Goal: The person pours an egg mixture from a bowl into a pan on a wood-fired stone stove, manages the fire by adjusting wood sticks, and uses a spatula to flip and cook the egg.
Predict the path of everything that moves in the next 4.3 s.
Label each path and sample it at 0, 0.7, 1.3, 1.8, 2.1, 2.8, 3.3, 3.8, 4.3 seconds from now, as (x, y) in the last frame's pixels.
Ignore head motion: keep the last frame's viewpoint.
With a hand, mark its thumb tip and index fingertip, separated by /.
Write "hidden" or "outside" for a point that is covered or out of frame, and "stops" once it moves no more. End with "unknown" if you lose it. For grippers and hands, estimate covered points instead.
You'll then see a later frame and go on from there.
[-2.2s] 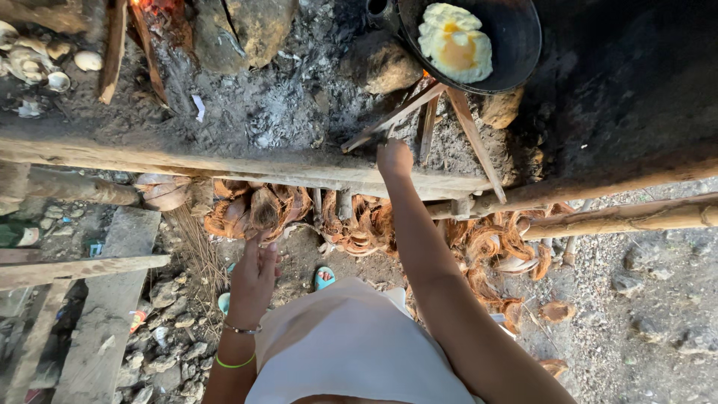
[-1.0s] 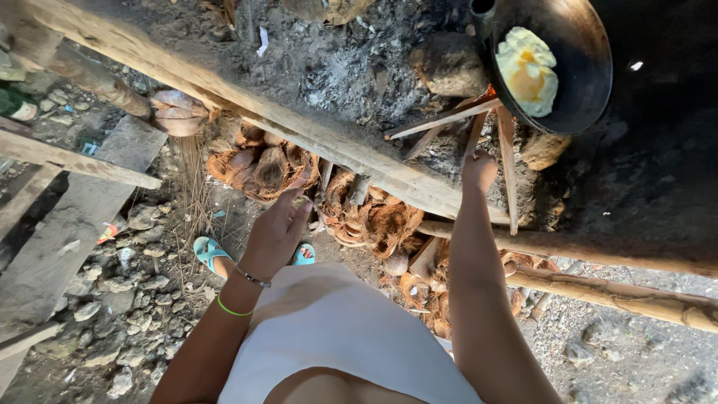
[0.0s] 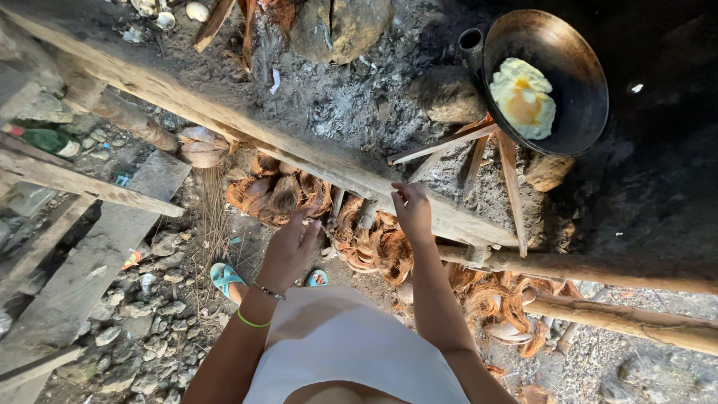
thin charred wood strip: (248, 34) (248, 34) (231, 41) (245, 30) (257, 25) (236, 14) stops
half-burnt brown stick: (213, 25) (213, 25) (213, 25) (213, 25) (213, 25) (227, 20) (236, 12) (236, 7) (224, 8)
left hand: (319, 223)/(313, 208) (291, 219)/(291, 203) (148, 181)/(146, 170) (100, 147)/(104, 137) (98, 138)/(101, 129) (82, 140)/(83, 133) (79, 142)/(80, 136) (78, 146)/(80, 138) (96, 137)/(107, 132)
right hand: (395, 193)/(395, 185) (354, 181)/(354, 171) (236, 81)/(249, 77) (258, 68)/(262, 66) (281, 63)/(281, 61) (227, 43)/(242, 42) (245, 42)/(253, 40) (245, 41)/(256, 38) (222, 75)/(232, 65)

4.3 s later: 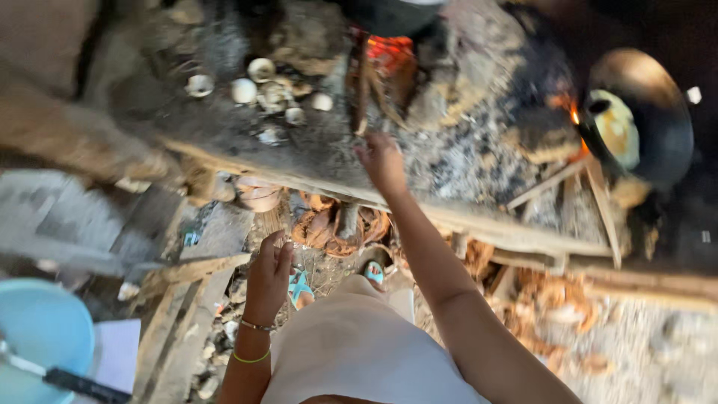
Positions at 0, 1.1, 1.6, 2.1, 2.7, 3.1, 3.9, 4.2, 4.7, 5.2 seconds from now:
thin pale stick: hidden (502, 394) (502, 394) (502, 394) outside (543, 378) (555, 381) (563, 383) (486, 325) (423, 188)
dark brown curved stick: hidden (476, 360) (476, 360) (476, 360) (476, 360) (498, 373) (522, 313) (483, 299) (462, 251) (345, 221)
long pale split stick: hidden (492, 375) (492, 375) (492, 375) (485, 380) (494, 369) hidden hidden (426, 241) (309, 213)
left hand: (290, 245)/(284, 233) (535, 369)/(527, 355) (532, 386)/(522, 374) (526, 376)/(519, 368) (509, 377)/(508, 365) (511, 363)/(508, 349) (559, 338)/(557, 344) (525, 335)/(519, 338) (509, 333)/(490, 328) (394, 299)/(372, 298)
right hand: (358, 149)/(367, 139) outside/(520, 399) outside outside (528, 372)/(539, 368) (571, 371)/(570, 369) (607, 367)/(602, 355) (606, 389)/(595, 386) (532, 373)/(528, 359) (444, 255)/(444, 251)

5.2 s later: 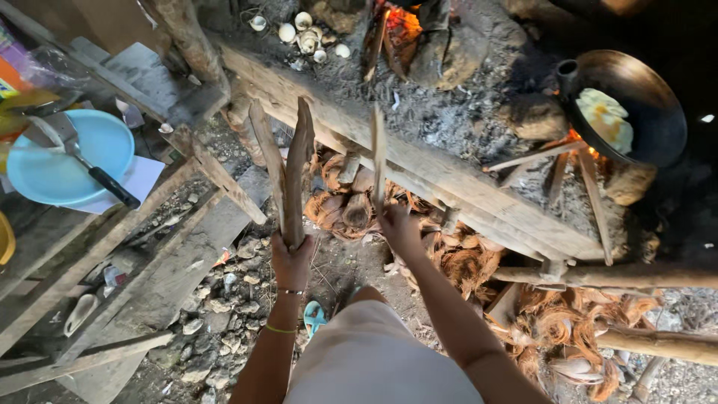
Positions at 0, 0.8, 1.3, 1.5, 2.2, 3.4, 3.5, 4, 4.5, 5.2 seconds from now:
thin pale stick: (378, 157) (401, 58) (399, 55) (392, 50) (413, 54) stops
dark brown curved stick: (297, 171) (288, 114) (302, 87) (310, 85) (349, 87) (566, 205) (577, 209) (599, 200) (607, 197) (582, 184)
long pale split stick: (270, 160) (269, 110) (288, 84) (294, 81) (334, 81) (449, 122) (454, 118) (468, 119) (455, 120) (383, 73)
left hand: (312, 235)/(293, 232) (289, 161)/(272, 156) (291, 128)/(277, 121) (294, 126)/(281, 119) (339, 137)/(324, 120) (432, 164)/(423, 144) (438, 161)/(428, 145) (454, 159)/(446, 141) (446, 161)/(434, 147) (378, 120)/(362, 103)
right hand: (378, 213)/(383, 215) (384, 81)/(392, 81) (386, 76)/(392, 71) (365, 80)/(375, 72) (332, 123)/(341, 120) (542, 231)/(554, 234) (557, 238)/(569, 239) (588, 211)/(600, 213) (597, 197)/(606, 198) (561, 189)/(572, 186)

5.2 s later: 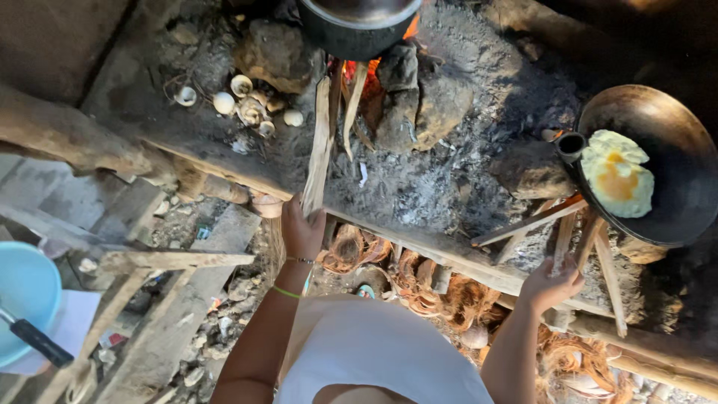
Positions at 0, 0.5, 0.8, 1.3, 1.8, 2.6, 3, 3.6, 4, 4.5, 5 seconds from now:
long pale split stick: (320, 146) (338, 100) (346, 95) (350, 92) (359, 91) (344, 112) stops
left hand: (321, 208)/(298, 192) (345, 151)/(325, 136) (359, 140)/(337, 123) (367, 125)/(343, 114) (377, 119)/(350, 113) (339, 163)/(310, 149) (335, 195)/(307, 181) (283, 181)/(252, 170) (267, 162)/(238, 151) (271, 155)/(244, 142) (256, 176)/(228, 166)
right hand: (552, 260)/(565, 257) (510, 281)/(523, 276) (501, 282)/(510, 277) (498, 286)/(504, 281) (498, 291)/(505, 288) (490, 253)/(493, 246) (467, 231)/(467, 224) (442, 61)/(443, 57) (425, 48)/(423, 49) (449, 60)/(442, 55) (445, 67)/(437, 60)

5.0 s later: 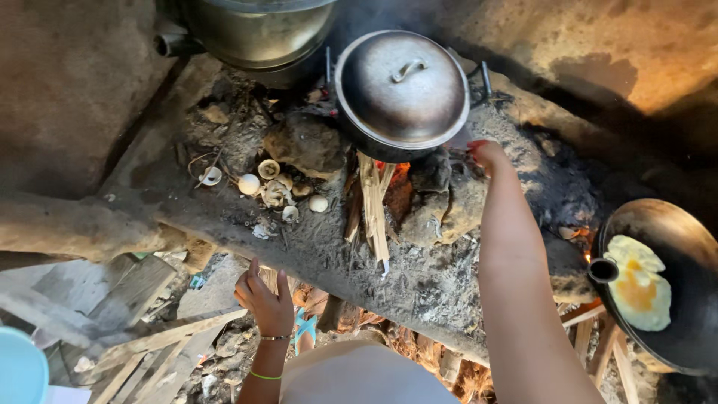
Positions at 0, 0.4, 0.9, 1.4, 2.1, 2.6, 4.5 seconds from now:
left hand: (283, 272)/(254, 260) (289, 284)/(259, 268) (329, 286)/(296, 271) (230, 381)/(187, 388) outside outside unknown
right hand: (473, 155)/(464, 146) (491, 163)/(485, 140) (385, 268)/(392, 269) (319, 340)/(314, 330) outside/(129, 401) outside outside

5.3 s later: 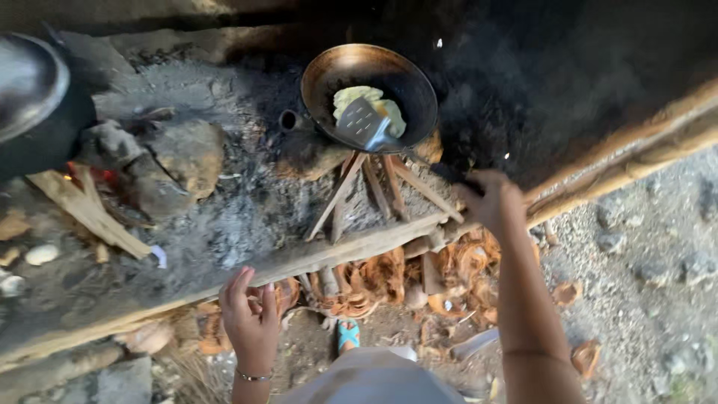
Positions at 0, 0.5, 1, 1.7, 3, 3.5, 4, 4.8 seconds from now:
metal spatula with black handle: (409, 154) (453, 69) (455, 87) (439, 89) (433, 82) (440, 64) (439, 63) (435, 83)
fried egg: (370, 108) (370, 108) (370, 108) (378, 96) (389, 79) (410, 52) (414, 44) (414, 44)
left hand: (266, 285)/(248, 269) (332, 219)/(319, 207) (339, 203)/(328, 194) (340, 200)/(330, 192) (338, 199)/(331, 190) (339, 200)/(332, 190) (338, 204)/(330, 195) (336, 210)/(328, 202)
right hand: (455, 191)/(466, 179) (477, 75)/(493, 62) (492, 81)/(503, 74) (475, 90)/(483, 85) (461, 96)/(466, 99) (468, 89)/(479, 77) (471, 88)/(482, 78) (466, 102)/(476, 96)

